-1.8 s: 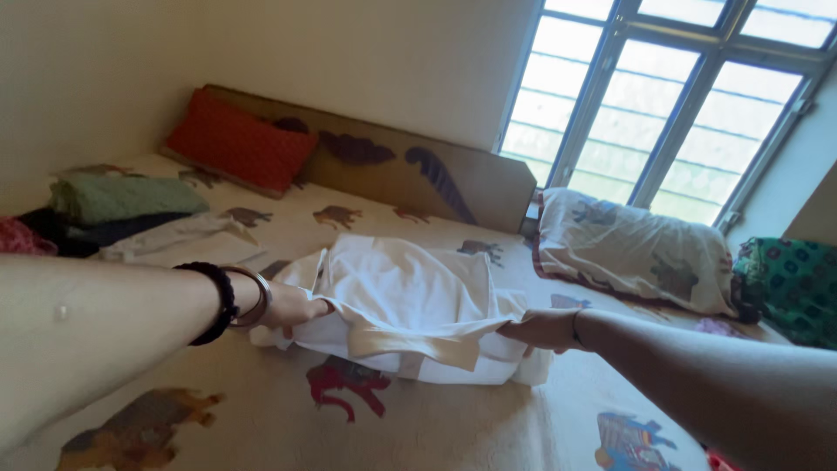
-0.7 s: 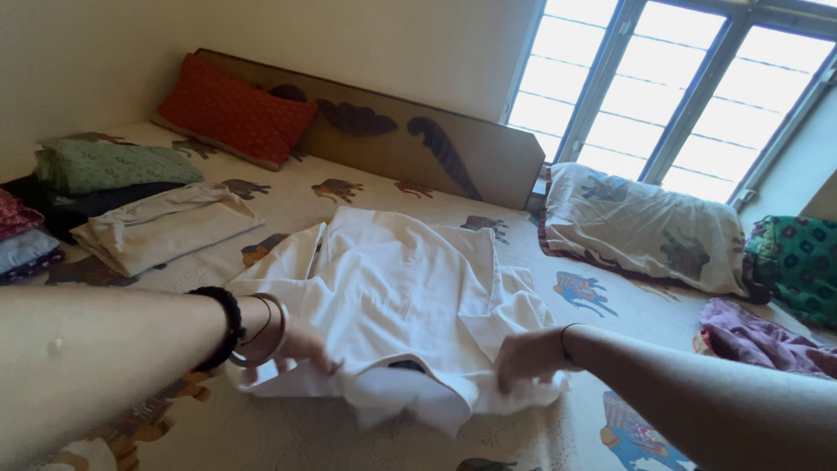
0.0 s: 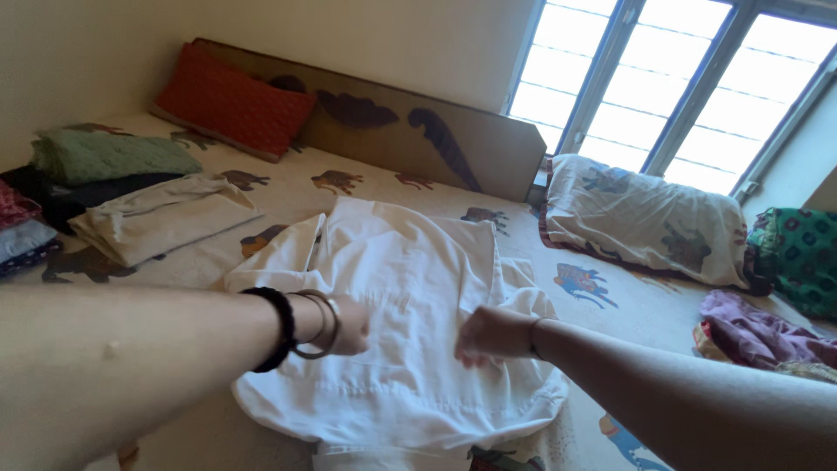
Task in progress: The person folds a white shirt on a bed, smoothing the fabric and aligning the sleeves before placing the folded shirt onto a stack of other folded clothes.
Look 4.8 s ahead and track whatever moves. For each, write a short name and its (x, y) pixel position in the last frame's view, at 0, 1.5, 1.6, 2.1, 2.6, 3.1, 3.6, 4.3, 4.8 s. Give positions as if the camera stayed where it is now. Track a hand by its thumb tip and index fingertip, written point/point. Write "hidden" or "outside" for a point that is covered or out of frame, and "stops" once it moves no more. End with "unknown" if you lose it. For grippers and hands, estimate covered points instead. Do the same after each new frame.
white shirt: (403, 324) (403, 324) (403, 324) (403, 324) (403, 324) (403, 324) (403, 324) (423, 275) (411, 278)
left hand: (357, 343)/(348, 344) (372, 316)/(351, 290) (397, 316)/(383, 290) (418, 309)/(404, 286) (394, 284)/(376, 266) (420, 271)/(412, 254) (419, 272)/(406, 255) (437, 260)/(427, 247) (435, 259)/(426, 247)
right hand: (466, 350)/(461, 362) (485, 324)/(498, 304) (457, 323)/(467, 297) (429, 318)/(433, 297) (455, 295)/(466, 284) (424, 278)/(420, 274) (453, 275)/(455, 269) (487, 244)/(483, 247) (493, 237)/(493, 238)

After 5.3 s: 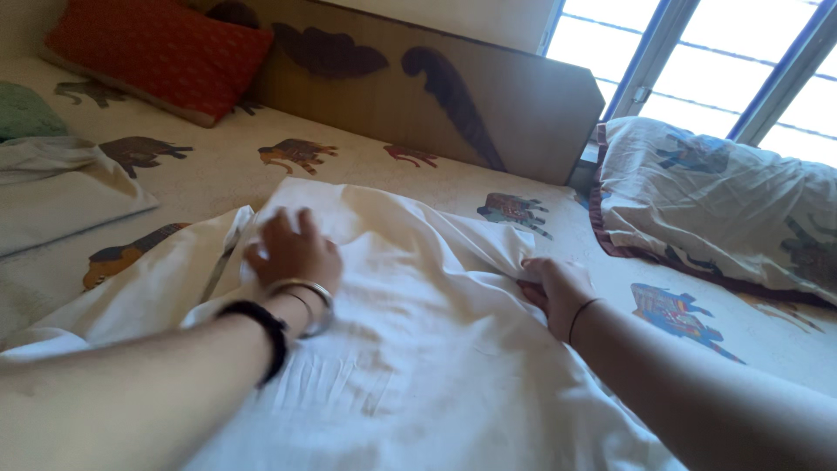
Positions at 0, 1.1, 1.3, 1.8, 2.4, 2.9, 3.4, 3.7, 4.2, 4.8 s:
white shirt: (386, 340) (396, 355) (396, 359) (410, 419) (414, 398) (387, 349) stops
left hand: (324, 240)/(304, 215) (391, 248)/(357, 254) (380, 250)/(369, 250) (435, 373)/(414, 371) (438, 306)/(426, 306) (383, 177)/(392, 183) (376, 279)/(356, 240) (366, 274)/(350, 242) (303, 240)/(273, 223) (337, 207)/(334, 197)
right hand: (527, 262)/(529, 261) (518, 260)/(520, 268) (523, 261)/(517, 257) (509, 349)/(509, 344) (513, 288)/(518, 295) (530, 215)/(533, 203) (487, 274)/(502, 257) (509, 263)/(506, 271) (514, 267)/(513, 261) (511, 231)/(498, 223)

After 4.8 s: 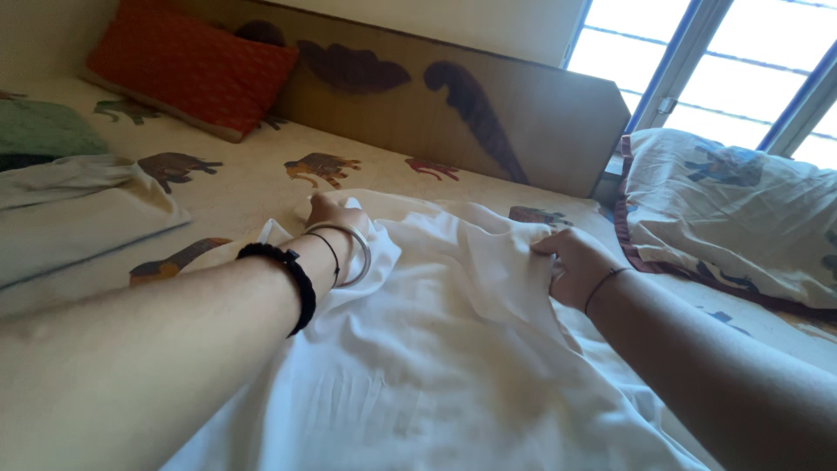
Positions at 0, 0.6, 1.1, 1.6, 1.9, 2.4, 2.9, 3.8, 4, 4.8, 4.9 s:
white shirt: (412, 360) (415, 415) (424, 395) (428, 404) (429, 354) (423, 348) (424, 344) (425, 354) (424, 363) (401, 395) (398, 398)
left hand: (359, 219)/(355, 208) (359, 259)/(343, 320) (355, 318)/(325, 330) (342, 303)/(326, 281) (390, 199)/(369, 173) (386, 308)/(372, 277) (332, 266)/(305, 276) (299, 298)/(283, 294) (292, 298)/(265, 286) (248, 352)/(214, 344) (237, 351)/(197, 352)
right hand: (535, 243)/(521, 234) (620, 355)/(602, 344) (570, 341)/(582, 347) (595, 324)/(584, 333) (610, 196)/(606, 180) (470, 331)/(468, 306) (541, 309)/(540, 303) (586, 338)/(606, 355) (589, 335)/(604, 341) (606, 388)/(630, 414) (619, 389)/(636, 417)

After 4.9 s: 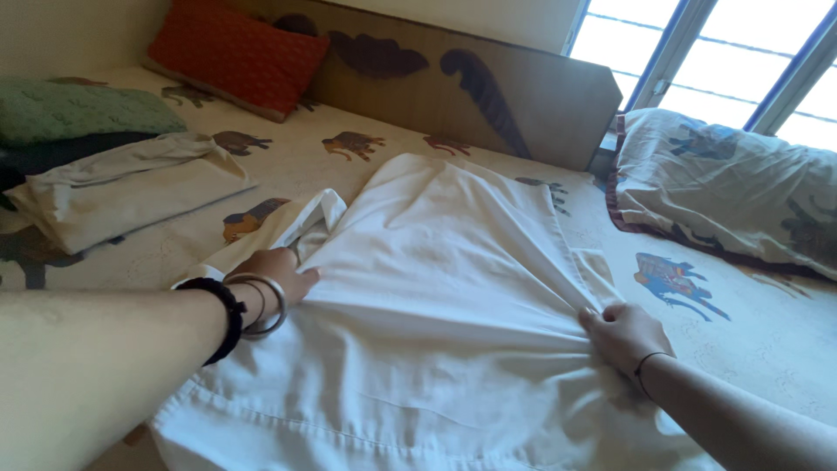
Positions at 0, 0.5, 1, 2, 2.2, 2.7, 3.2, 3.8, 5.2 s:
white shirt: (425, 311) (431, 317) (431, 331) (422, 363) (422, 362) (428, 353) (434, 358) (424, 347) (402, 333)
left hand: (321, 274)/(290, 277) (314, 298)/(273, 281) (285, 328)/(277, 280) outside outside (358, 450)/(351, 445) outside/(540, 411) outside/(585, 433) (498, 299)/(496, 324)
right hand: (578, 309)/(591, 332) (586, 338)/(602, 363) (618, 347)/(626, 329) outside outside outside (556, 464)/outside (697, 395)/(701, 401) (526, 394)/(513, 382)

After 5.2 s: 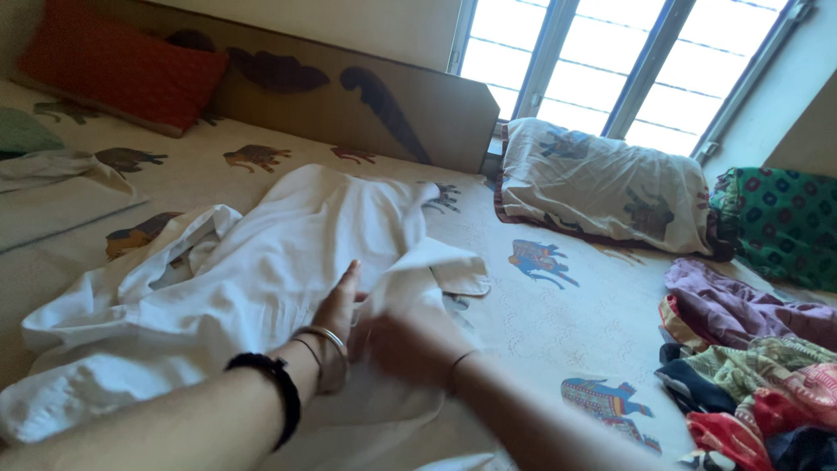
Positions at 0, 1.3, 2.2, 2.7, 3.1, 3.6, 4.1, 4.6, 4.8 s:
white shirt: (288, 314) (295, 315) (305, 329) (288, 336) (289, 332) (295, 314) (284, 310) (278, 314) (294, 315)
left hand: (368, 275)/(376, 298) (344, 301)/(328, 298) (193, 277)/(179, 277) (267, 304)/(240, 260) (367, 353)/(356, 356) (411, 365)/(398, 365) (399, 353)/(384, 351) (353, 346)/(341, 353) (382, 348)/(367, 345)
right hand: (395, 349)/(388, 342) (320, 363)/(320, 363) (417, 372)/(414, 366) (397, 438)/(397, 435) (387, 360)/(397, 368) (410, 331)/(416, 313) (411, 280)/(418, 279) (386, 327)/(380, 324) (394, 338)/(389, 336)

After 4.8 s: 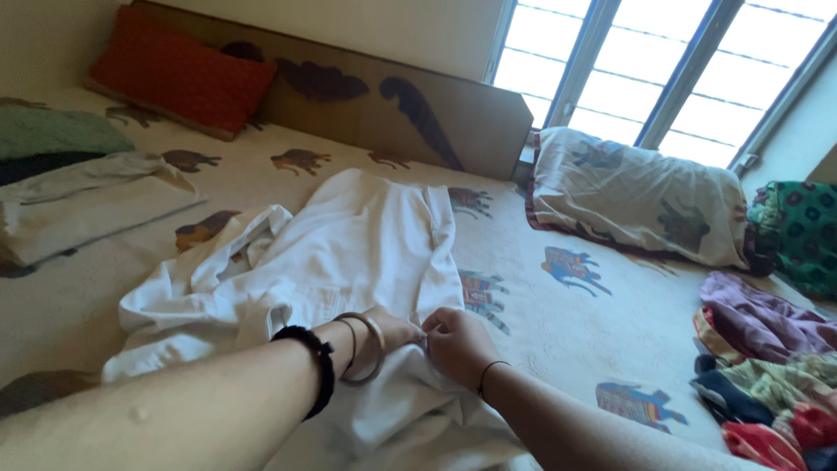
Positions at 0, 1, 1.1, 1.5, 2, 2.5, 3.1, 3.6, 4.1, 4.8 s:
white shirt: (340, 307) (338, 310) (336, 308) (332, 316) (322, 317) (320, 317) (320, 308) (322, 313) (328, 324) (348, 332)
left hand: (418, 343)/(403, 340) (372, 373)/(371, 369) (364, 362)/(359, 361) (336, 297)/(323, 308) (420, 415)/(417, 336) (344, 390)/(365, 376) (317, 365)/(344, 337) (296, 345)/(282, 352) (269, 352)/(262, 318) (287, 154)/(290, 154)
right hand: (433, 333)/(427, 332) (435, 427)/(434, 389) (427, 434)/(427, 386) (451, 404)/(438, 353) (440, 408)/(450, 402) (461, 440)/(458, 409) (457, 403)/(445, 394) (411, 458)/(416, 443) (395, 391)/(390, 387) (365, 445)/(373, 396)

